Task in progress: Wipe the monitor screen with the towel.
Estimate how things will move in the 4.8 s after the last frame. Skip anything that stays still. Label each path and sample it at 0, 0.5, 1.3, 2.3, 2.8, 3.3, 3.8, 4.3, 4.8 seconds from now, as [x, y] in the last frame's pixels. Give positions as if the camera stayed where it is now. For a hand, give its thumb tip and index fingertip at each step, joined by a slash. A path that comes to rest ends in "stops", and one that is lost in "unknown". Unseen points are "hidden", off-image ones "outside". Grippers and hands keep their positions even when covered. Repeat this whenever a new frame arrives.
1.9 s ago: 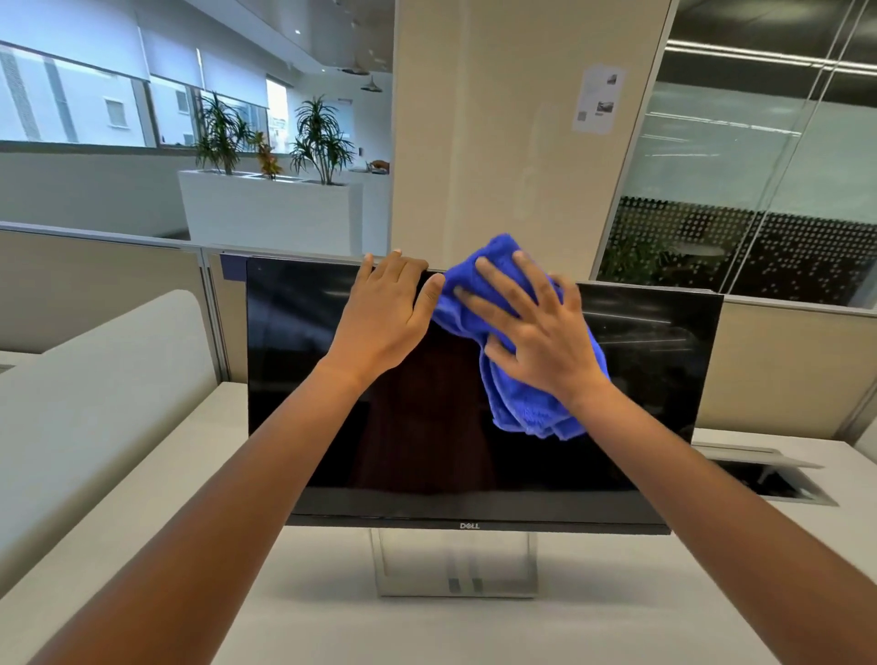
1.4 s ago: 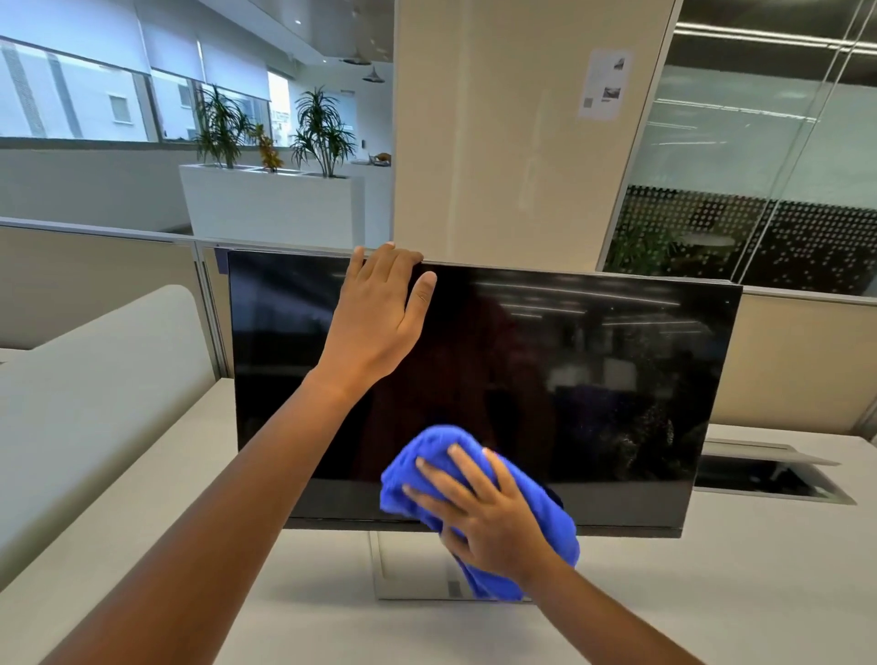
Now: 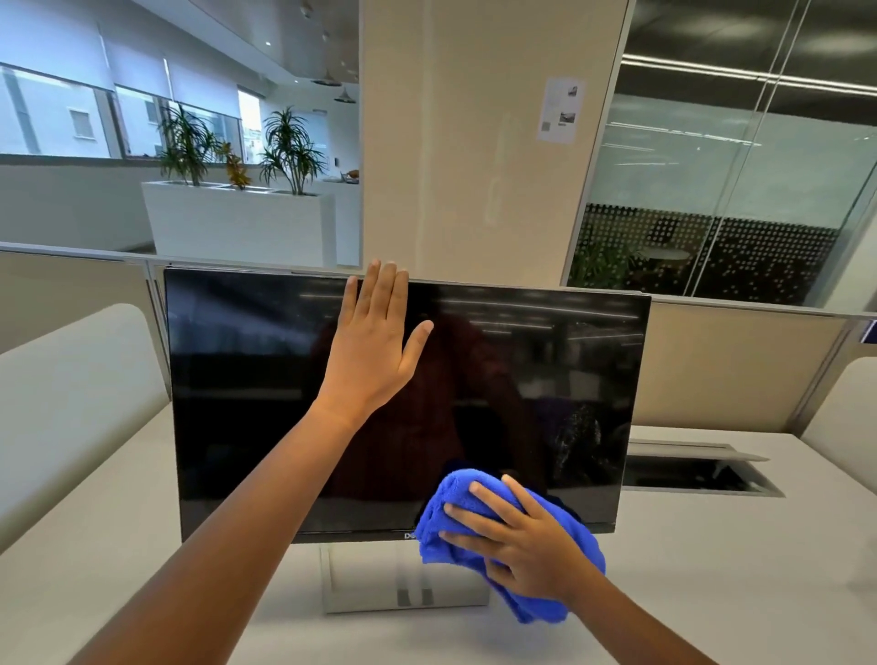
blue towel: [507, 542] [559, 354] [572, 435] [607, 457] [623, 383] [592, 544] [604, 456] [536, 409] [610, 388]
left hand: [425, 318]/[398, 258] [445, 325]/[425, 266] [490, 330]/[465, 267] [534, 332]/[504, 274] [587, 336]/[557, 280] [590, 338]/[563, 282] [591, 338]/[564, 283] [582, 298]/[563, 280] [577, 301]/[564, 283]
right hand: [482, 551]/[443, 522] [536, 327]/[550, 277] [550, 436]/[522, 393] [605, 466]/[570, 433] [610, 374]/[609, 326] [572, 541]/[589, 491] [624, 401]/[646, 354] [503, 364]/[535, 331] [604, 353]/[628, 319]

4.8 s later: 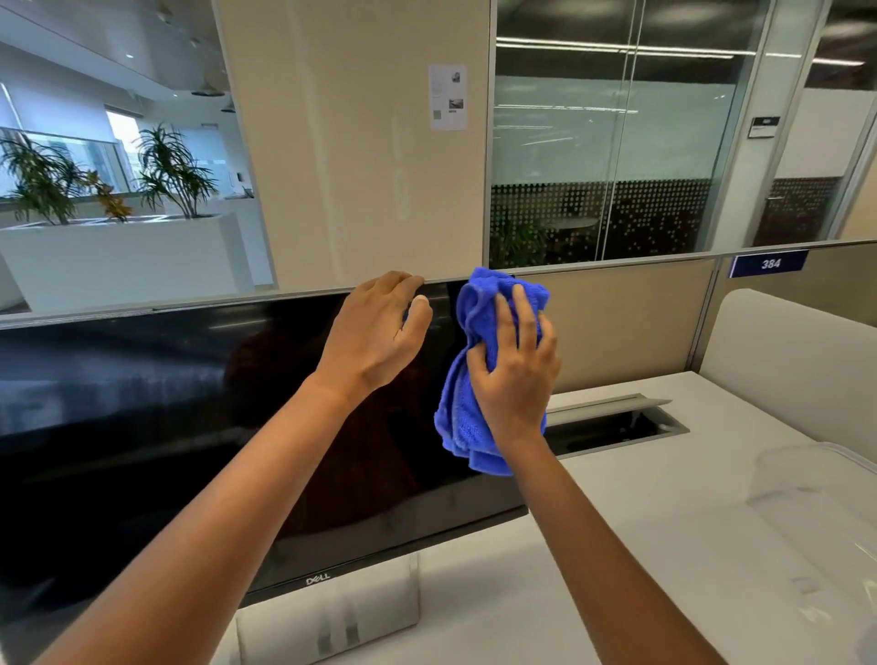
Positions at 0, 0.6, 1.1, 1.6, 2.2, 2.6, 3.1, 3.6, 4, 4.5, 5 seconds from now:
blue towel: [491, 373] [421, 466] [472, 471] [449, 515] [423, 579] [466, 548] [319, 608] [435, 483] [221, 548] [438, 395] [210, 441]
left hand: [421, 293]/[420, 274] [426, 303]/[423, 277] [429, 308]/[423, 273] [403, 306]/[392, 280] [336, 328]/[330, 278] [244, 335]/[229, 279] [134, 360]/[130, 302] [94, 354]/[90, 305] [79, 350]/[94, 309] [77, 344]/[100, 308] [64, 345]/[97, 310]
right hand: [477, 339]/[497, 299] [365, 451]/[364, 400] [461, 431]/[493, 406] [413, 519]/[406, 477] [393, 574]/[415, 527] [459, 542]/[476, 507] [293, 611]/[291, 558] [427, 450]/[459, 418] [176, 542]/[172, 478] [421, 357]/[453, 318] [156, 425]/[156, 361]

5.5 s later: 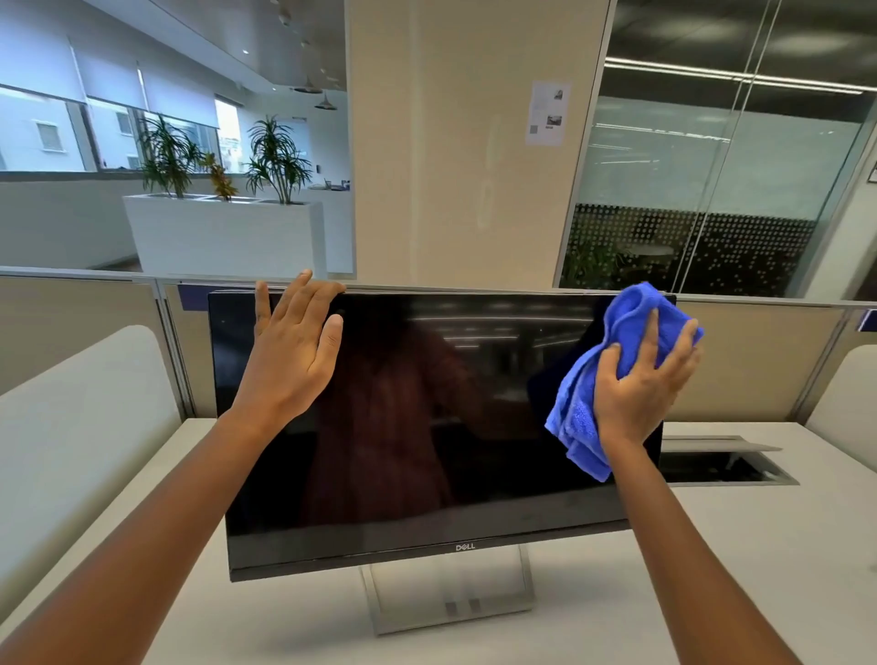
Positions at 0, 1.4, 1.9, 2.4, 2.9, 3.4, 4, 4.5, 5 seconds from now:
blue towel: [617, 377] [324, 385] [369, 400] [356, 387] [385, 428] [397, 426] [376, 489] [396, 507] [335, 561]
left hand: [331, 312]/[340, 282] [179, 314]/[218, 284] [186, 316]/[220, 297] [187, 330]/[219, 305] [188, 376]/[216, 346] [200, 412]/[216, 377] [210, 464]/[218, 425] [212, 500]/[217, 450] [225, 524]/[219, 481]
right hand: [616, 344]/[649, 314] [297, 354]/[327, 302] [337, 382]/[345, 326] [333, 355]/[356, 309] [356, 409]/[369, 355] [378, 389]/[415, 356] [344, 470]/[356, 421] [382, 472]/[420, 447] [299, 575]/[290, 523]

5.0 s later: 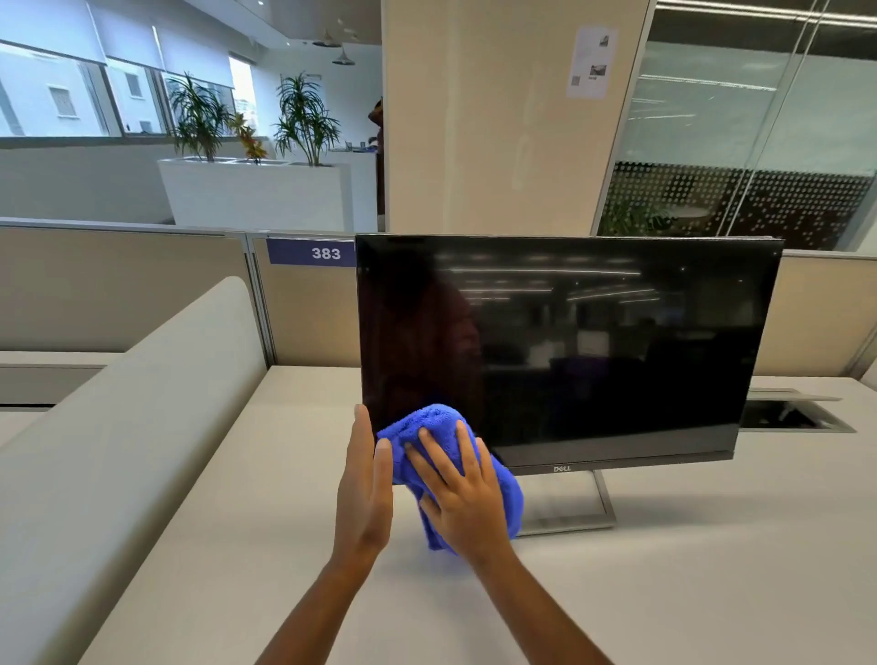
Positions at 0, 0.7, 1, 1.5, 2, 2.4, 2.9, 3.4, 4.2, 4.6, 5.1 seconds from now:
blue towel: [452, 476] [609, 528] [504, 544] [421, 570] [500, 561] [569, 577] [600, 597] [587, 542] [600, 604] [576, 592] [581, 591]
left hand: [381, 434]/[361, 403] [383, 477]/[365, 442] [380, 474]/[363, 442] [361, 475]/[367, 445] [468, 494]/[476, 492] [569, 514]/[534, 503] [593, 504]/[565, 511] [502, 473]/[505, 460] [512, 571]/[513, 577] [495, 539]/[487, 547] [492, 531]/[478, 534]
right hand: [420, 488]/[412, 443] [593, 517]/[602, 480] [464, 544]/[470, 502] [393, 528]/[382, 492] [503, 509]/[481, 489] [564, 498]/[519, 515] [601, 501]/[560, 507] [654, 471]/[635, 472] [671, 572]/[653, 567] [653, 567]/[645, 527] [555, 631]/[527, 560]

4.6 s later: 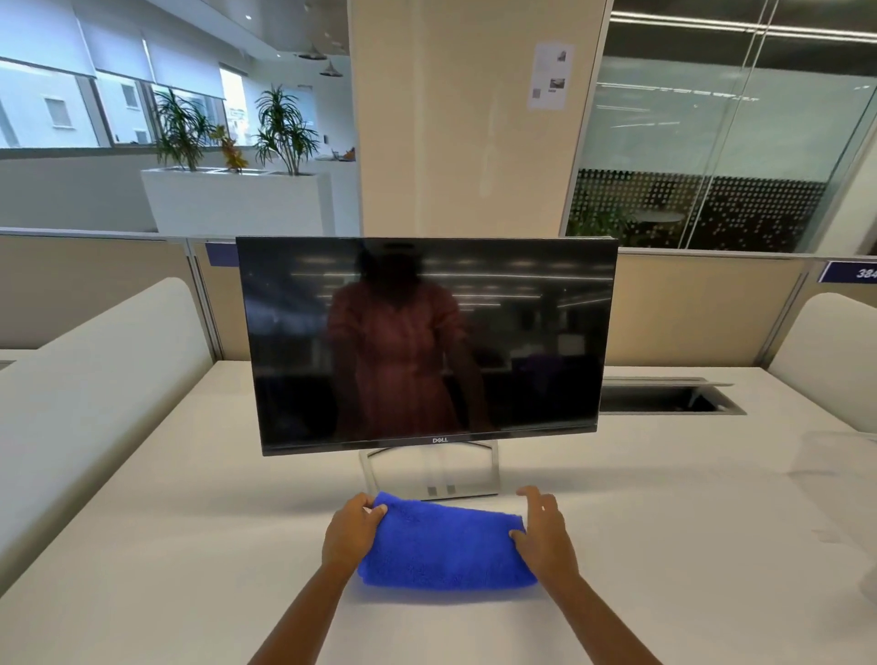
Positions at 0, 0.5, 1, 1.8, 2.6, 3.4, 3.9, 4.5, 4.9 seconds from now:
blue towel: [447, 546] [449, 544] [432, 507] [468, 358] [487, 323] [390, 313] [366, 311] [443, 348] [409, 358]
left hand: [378, 501]/[375, 510] [378, 495]/[369, 499] [404, 422]/[410, 434] [348, 301]/[357, 288] [228, 229]/[247, 224] [214, 226]/[248, 225] [217, 231]/[248, 226] [223, 290]/[242, 270] [228, 321]/[246, 301]
right hand: [517, 524]/[518, 491] [419, 575]/[405, 518] [454, 438]/[424, 454] [476, 324]/[508, 300] [461, 291]/[494, 273] [354, 301]/[376, 267] [328, 286]/[359, 262] [417, 332]/[441, 305] [380, 328]/[412, 316]

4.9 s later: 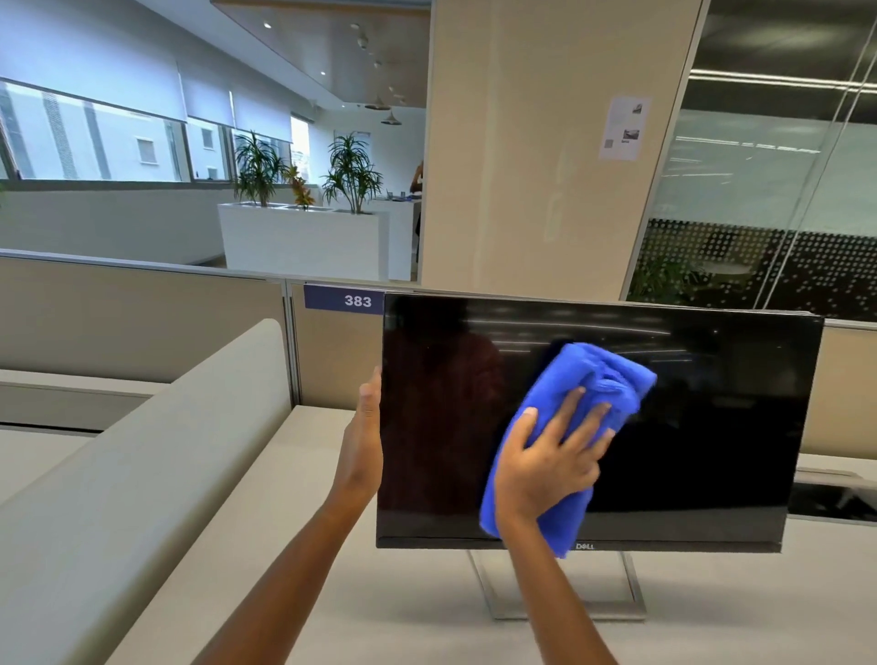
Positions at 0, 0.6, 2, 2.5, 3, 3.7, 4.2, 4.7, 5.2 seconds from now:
blue towel: [560, 446] [562, 488] [680, 550] [774, 540] [782, 405] [701, 414] [631, 439] [648, 432] [621, 413]
left hand: [364, 389]/[376, 363] [360, 442]/[380, 414] [508, 553]/[461, 487] [630, 482]/[578, 427] [637, 342]/[593, 285] [625, 337]/[559, 293] [625, 340]/[562, 293] [461, 309]/[433, 274] [356, 290]/[393, 281]
right hand: [528, 405]/[560, 392] [527, 475]/[541, 438] [661, 557]/[671, 511] [738, 526]/[781, 480] [737, 382]/[776, 346] [658, 402]/[678, 363] [585, 415]/[617, 382] [610, 411]/[641, 379] [592, 369]/[632, 341]

